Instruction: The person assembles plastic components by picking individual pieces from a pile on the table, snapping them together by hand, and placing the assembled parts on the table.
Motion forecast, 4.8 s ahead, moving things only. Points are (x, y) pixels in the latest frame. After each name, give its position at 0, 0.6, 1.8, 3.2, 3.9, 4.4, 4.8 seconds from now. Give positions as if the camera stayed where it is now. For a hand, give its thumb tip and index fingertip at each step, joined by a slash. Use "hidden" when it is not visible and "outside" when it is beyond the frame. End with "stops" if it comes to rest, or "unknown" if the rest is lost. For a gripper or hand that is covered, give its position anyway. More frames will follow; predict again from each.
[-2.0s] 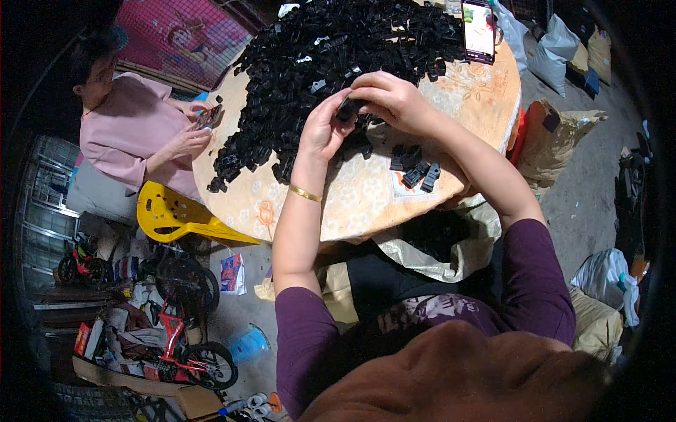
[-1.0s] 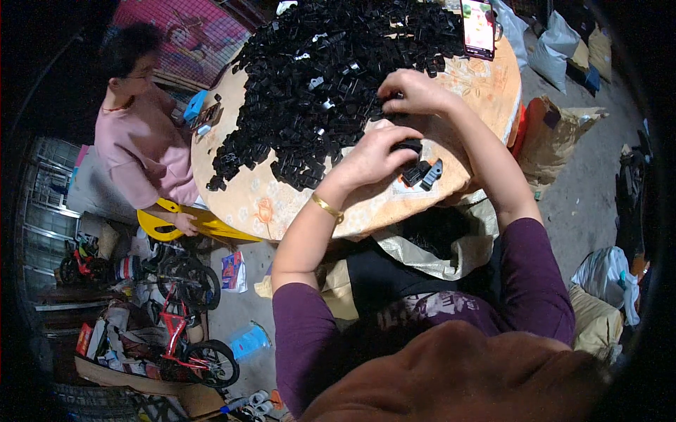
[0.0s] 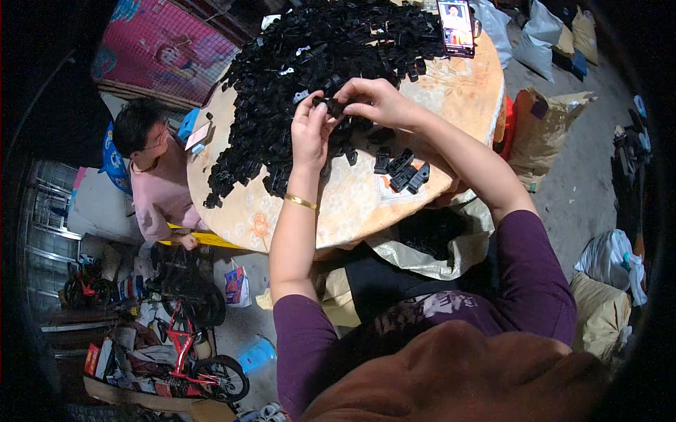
black plastic clip: (330, 107) (342, 122) hidden hidden hidden hidden hidden
black plastic clip: hidden hidden (323, 131) (328, 108) (331, 121) (337, 108) (336, 107)
small black plastic piece: hidden hidden (373, 150) (345, 100) hidden hidden hidden
left hand: (321, 103)/(323, 92) (333, 105)/(347, 113) (332, 136)/(326, 120) (331, 115)/(323, 102) (323, 112)/(329, 102) (342, 118)/(344, 104) (340, 115)/(330, 98)
right hand: (346, 112)/(340, 99) (351, 118)/(328, 100) (384, 151)/(381, 144) (349, 108)/(342, 92) (344, 118)/(332, 107) (347, 100)/(342, 95) (348, 105)/(343, 97)

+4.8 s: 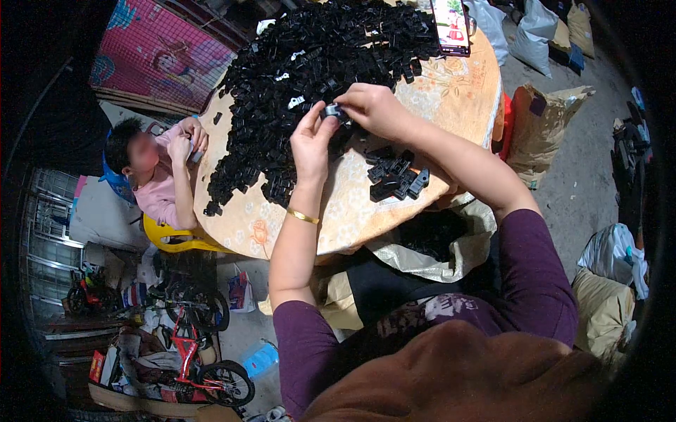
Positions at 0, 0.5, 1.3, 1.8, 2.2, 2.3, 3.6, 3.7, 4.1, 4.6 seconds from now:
left hand: (335, 120)/(326, 103) (324, 117)/(318, 100) (336, 135)/(331, 119) (320, 115)/(322, 107) (323, 116)/(319, 104) (321, 114)/(318, 103) (335, 106)/(318, 98) (333, 105)/(320, 97) (344, 110)/(332, 117) (308, 107)/(327, 107)
right hand: (344, 109)/(338, 101) (337, 115)/(330, 105) (367, 114)/(356, 109) (340, 121)/(329, 108) (340, 114)/(333, 99) (340, 114)/(333, 99) (360, 122)/(362, 105) (356, 118)/(358, 104) (345, 103)/(342, 93) (340, 107)/(339, 99)

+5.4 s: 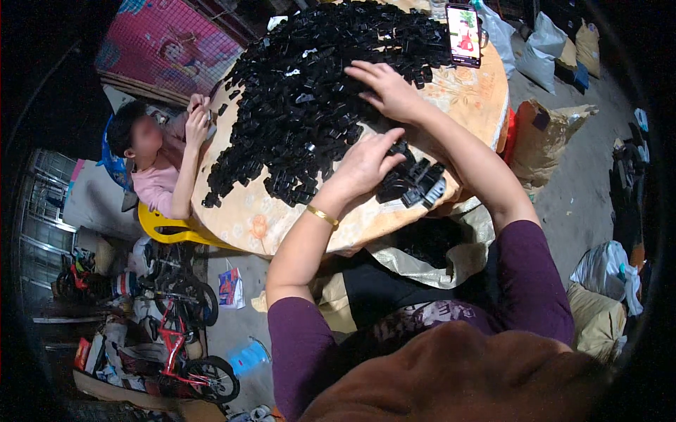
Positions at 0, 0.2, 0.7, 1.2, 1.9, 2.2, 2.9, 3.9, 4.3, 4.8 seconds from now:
black plastic clip: hidden hidden hidden (338, 113) (337, 111) (339, 113) (345, 108) (336, 117) (378, 169) (382, 167)
left hand: (394, 154)/(397, 128) (388, 144)/(389, 135) (360, 139)/(356, 127) (337, 116)/(333, 103) (336, 114)/(331, 101) (341, 117)/(335, 100) (341, 115)/(333, 101) (328, 115)/(326, 103) (390, 154)/(391, 141) (382, 115)/(374, 103)
right hand: (364, 92)/(351, 69) (363, 108)/(349, 97) (363, 101)/(367, 95) (349, 115)/(341, 96) (350, 114)/(343, 100) (352, 116)/(335, 97) (350, 101)/(341, 100) (342, 109)/(329, 96) (366, 94)/(362, 79) (380, 75)/(376, 65)

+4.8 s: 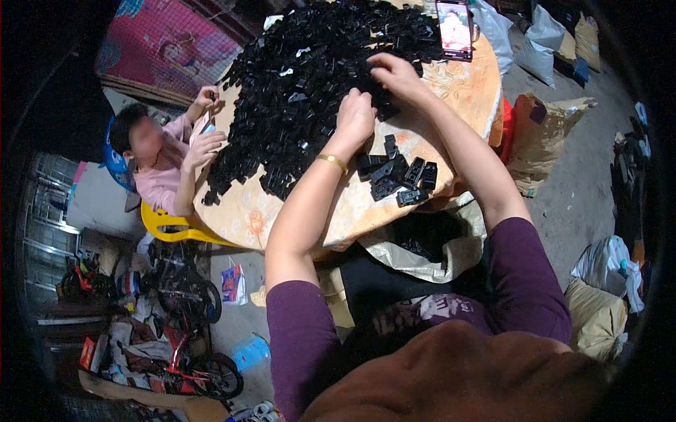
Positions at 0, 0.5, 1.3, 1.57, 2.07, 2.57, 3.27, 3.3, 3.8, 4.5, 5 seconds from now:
black plastic clip: hidden (333, 108) (341, 108) (332, 111) (351, 122) (376, 148) stops
black plastic clip: hidden hidden hidden hidden hidden (368, 101) (339, 97) (337, 99) (335, 97) (332, 96) (330, 94)
small black plastic piece: (375, 70) (338, 89) hidden hidden hidden hidden hidden hidden hidden hidden hidden
left hand: (375, 111)/(367, 100) (335, 109)/(329, 100) (339, 114)/(332, 100) (339, 110)/(327, 97) (359, 128)/(351, 100) (364, 86)/(356, 82) (342, 102)/(343, 90) (337, 106)/(341, 95) (322, 103)/(327, 90) (332, 105)/(326, 91) (331, 104)/(326, 91)
right hand: (372, 71)/(368, 62) (349, 90)/(340, 88) (354, 111)/(362, 109) (347, 110)/(342, 99) (373, 99)/(371, 91) (384, 100)/(376, 91) (349, 96)/(349, 88) (347, 101)/(347, 93) (345, 99)/(341, 85) (344, 101)/(343, 86) (341, 103)/(342, 87)

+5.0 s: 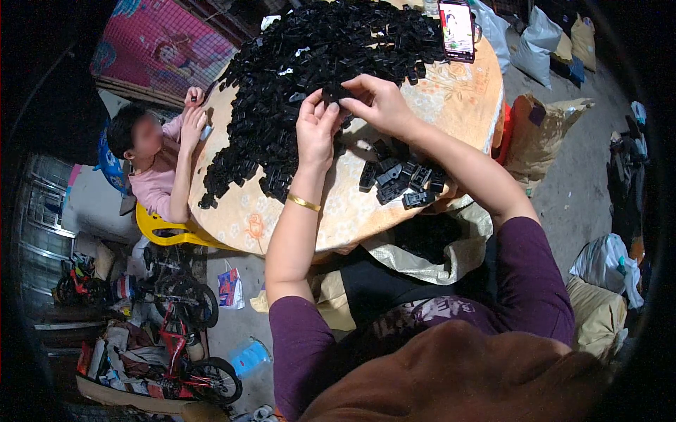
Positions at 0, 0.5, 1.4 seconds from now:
black plastic clip: (334, 94) (329, 110) hidden
left hand: (335, 104)/(329, 91) (333, 97)/(332, 91) (365, 105)/(356, 98)
right hand: (346, 103)/(346, 87) (349, 99)/(346, 77) (376, 89)/(373, 77)

